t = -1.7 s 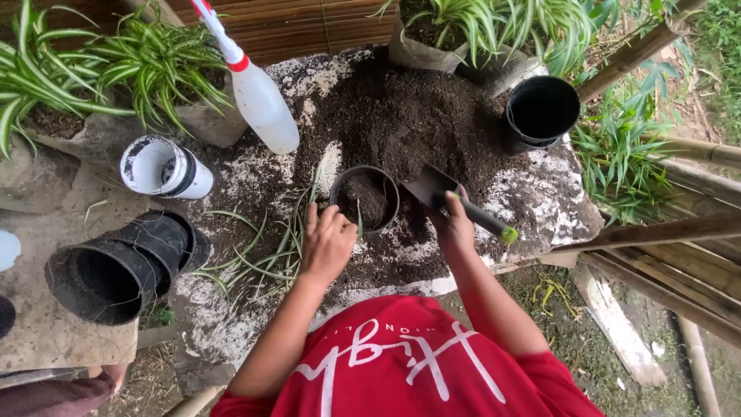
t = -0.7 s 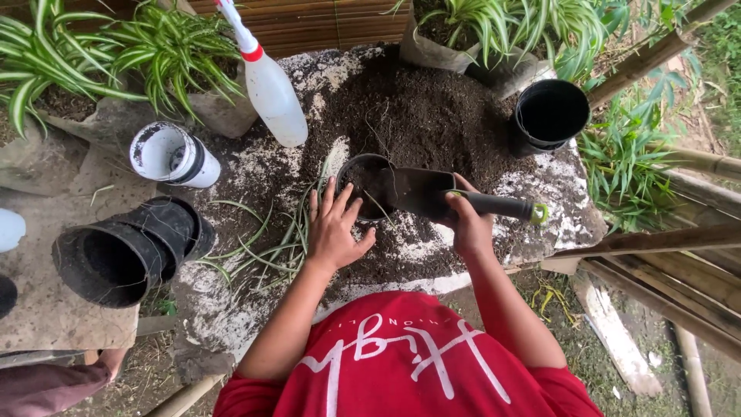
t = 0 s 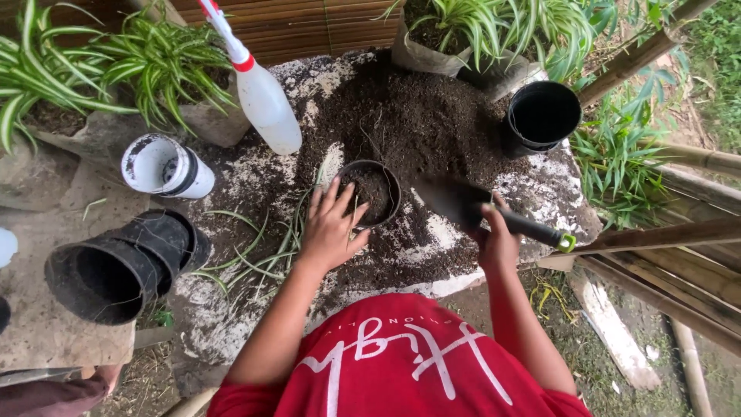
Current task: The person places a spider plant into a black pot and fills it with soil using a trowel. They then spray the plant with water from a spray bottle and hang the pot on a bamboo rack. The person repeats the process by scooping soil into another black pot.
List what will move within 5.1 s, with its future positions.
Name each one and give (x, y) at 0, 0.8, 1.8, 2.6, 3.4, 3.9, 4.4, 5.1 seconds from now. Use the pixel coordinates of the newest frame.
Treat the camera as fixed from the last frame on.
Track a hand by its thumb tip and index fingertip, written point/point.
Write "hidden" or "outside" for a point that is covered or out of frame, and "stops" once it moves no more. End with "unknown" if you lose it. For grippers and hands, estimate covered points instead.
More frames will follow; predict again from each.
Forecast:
small black pot with spider plant seedling and wire hanger: (368, 193) (368, 193) (368, 193) (368, 193) (380, 195) (382, 197) (387, 196) (362, 200)
black trowel with green-tipped handle: (486, 213) (475, 209) (435, 214) (458, 226) (439, 191) stops
left hand: (370, 230)/(364, 209) (388, 232)/(384, 211) (386, 240)/(369, 200) (390, 243)/(371, 204) (392, 243)/(373, 207) (392, 244)/(368, 194) (389, 239)/(363, 196) (371, 237)/(370, 218)
right hand: (483, 204)/(495, 192) (480, 204)/(488, 195) (424, 214)/(441, 184) (441, 228)/(454, 197) (391, 208)/(387, 190) (390, 236)/(382, 201) (385, 211)/(367, 182) (403, 231)/(385, 204)

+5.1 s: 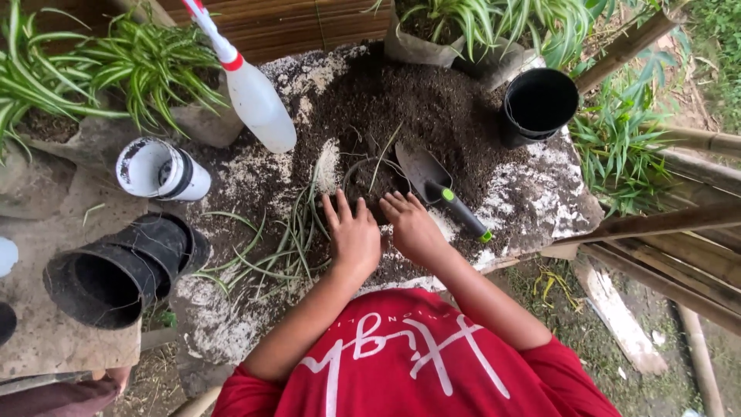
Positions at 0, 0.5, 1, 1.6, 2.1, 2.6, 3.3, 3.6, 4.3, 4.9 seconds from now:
small black pot with spider plant seedling and wire hanger: (375, 189) (375, 189) (375, 189) (375, 189) (377, 194) (375, 166) (295, 103) (294, 106) (292, 104) (285, 117)
white spray bottle with red nozzle: (252, 95) (252, 95) (250, 103) (360, 151) (494, 292) (492, 283) (476, 270) (472, 268) (477, 264) (486, 261)
left hand: (368, 236)/(366, 217) (371, 228)/(358, 236) (342, 231)/(336, 228) (364, 256)/(357, 259) (364, 162)/(353, 142) (375, 80)/(387, 89) outside outside outside outside
right hand: (400, 228)/(380, 202) (308, 143)/(295, 117) (223, 76)/(217, 53) (360, 124)/(365, 136) (503, 291)/(483, 235) (499, 273)/(492, 230) (490, 251)/(469, 246) (472, 245)/(461, 246) (488, 241)/(473, 239) (501, 231)/(477, 220)

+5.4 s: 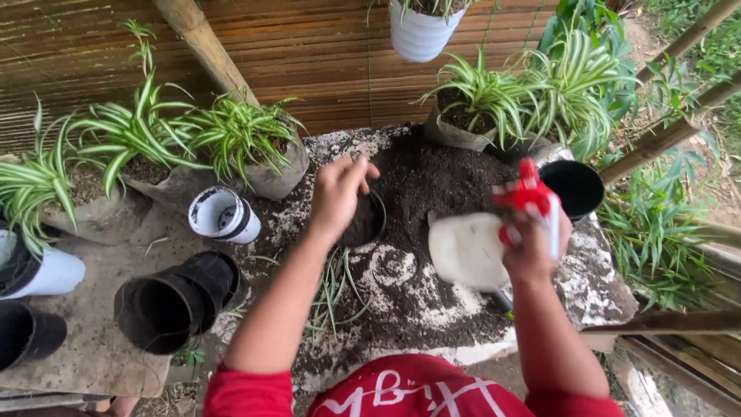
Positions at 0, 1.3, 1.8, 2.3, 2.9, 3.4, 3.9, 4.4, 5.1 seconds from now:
small black pot with spider plant seedling and wire hanger: (361, 218) (363, 240) (370, 243) (479, 159) (558, 91) outside outside outside outside
white spray bottle with red nozzle: (492, 240) (318, 169) stops
left hand: (363, 160)/(375, 177) (367, 281)/(332, 211) (375, 275)/(345, 220) (489, 207)/(450, 120) (565, 147)/(534, 65) outside outside outside outside
right hand: (497, 217)/(496, 205) (323, 149)/(332, 120) (420, 234)/(389, 232) (470, 214)/(528, 132) (570, 130)/(647, 39) outside outside outside outside

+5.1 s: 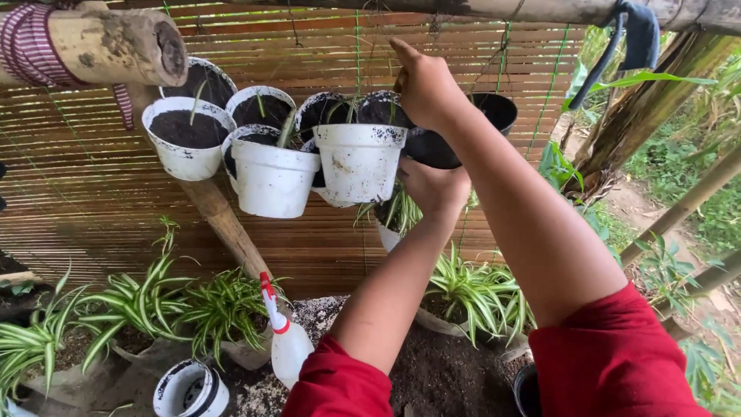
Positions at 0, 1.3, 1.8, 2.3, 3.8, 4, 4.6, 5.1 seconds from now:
small black pot with spider plant seedling and wire hanger: (432, 148) (441, 180) stops
white spray bottle with red nozzle: (289, 346) (289, 351) outside outside outside outside outside outside
left hand: (472, 159)/(413, 156) outside outside outside outside outside outside outside
right hand: (407, 77)/(394, 38) (273, 342)/(281, 310) outside/(332, 387) outside outside outside outside outside

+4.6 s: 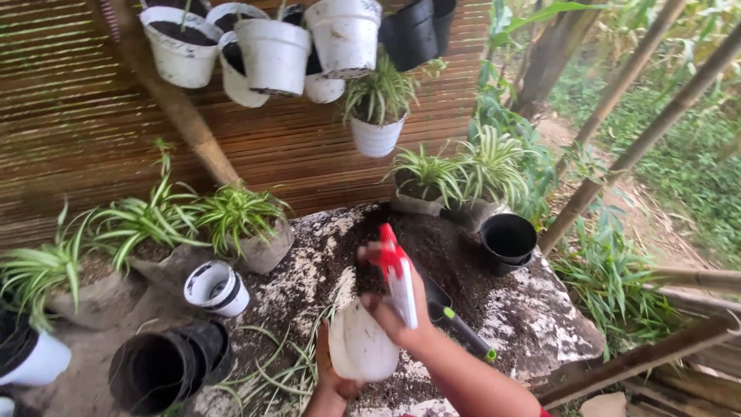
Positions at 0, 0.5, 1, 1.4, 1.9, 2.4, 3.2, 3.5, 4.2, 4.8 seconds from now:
white spray bottle with red nozzle: (370, 324) (339, 320) (357, 319) (378, 285) (399, 278) (357, 293) (377, 345) (396, 351) (375, 323) (359, 317)
left hand: (328, 330)/(361, 319) (316, 329)/(351, 314) (320, 320)/(356, 304) (329, 289)/(367, 277) (339, 274)/(377, 264) (316, 304)/(354, 285) (311, 352)/(357, 337) (322, 344)/(368, 330) (321, 323)/(369, 302) (313, 336)/(347, 308)
right hand: (361, 290)/(367, 260) (318, 285)/(311, 279) (352, 290)/(348, 277) (384, 248)/(378, 238) (420, 241)/(422, 230) (347, 263)/(346, 242) (382, 294)/(392, 282) (419, 312)/(421, 305) (386, 293)/(378, 275) (360, 291)/(349, 275)

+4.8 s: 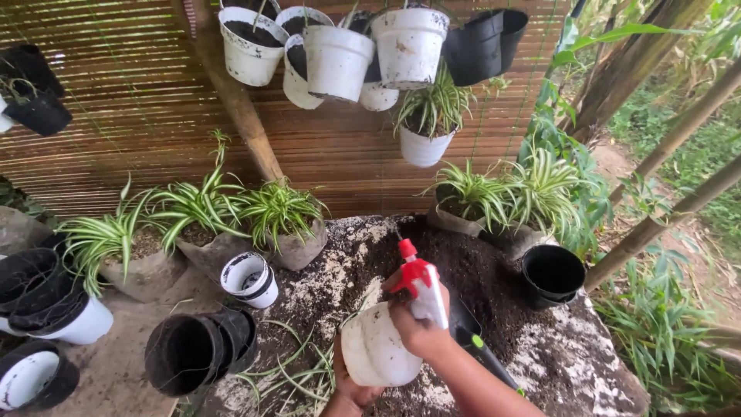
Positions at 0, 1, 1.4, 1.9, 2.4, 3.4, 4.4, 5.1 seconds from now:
white spray bottle with red nozzle: (389, 331) (427, 357) (417, 310) (366, 342) (399, 372) (413, 295) (436, 279) (412, 319)
left hand: (339, 341)/(375, 318) (380, 371)/(384, 349) (369, 312)/(408, 317) (337, 343)/(376, 341) (342, 343)/(379, 342) (355, 282)/(391, 279) (375, 274)/(394, 271) (380, 322)/(380, 315)
right hand: (398, 307)/(389, 289) (453, 321)/(450, 311) (435, 277)/(435, 267) (371, 320)/(364, 296) (420, 350)/(424, 328) (428, 265)/(426, 250) (463, 238)/(464, 235) (424, 289)/(419, 275)

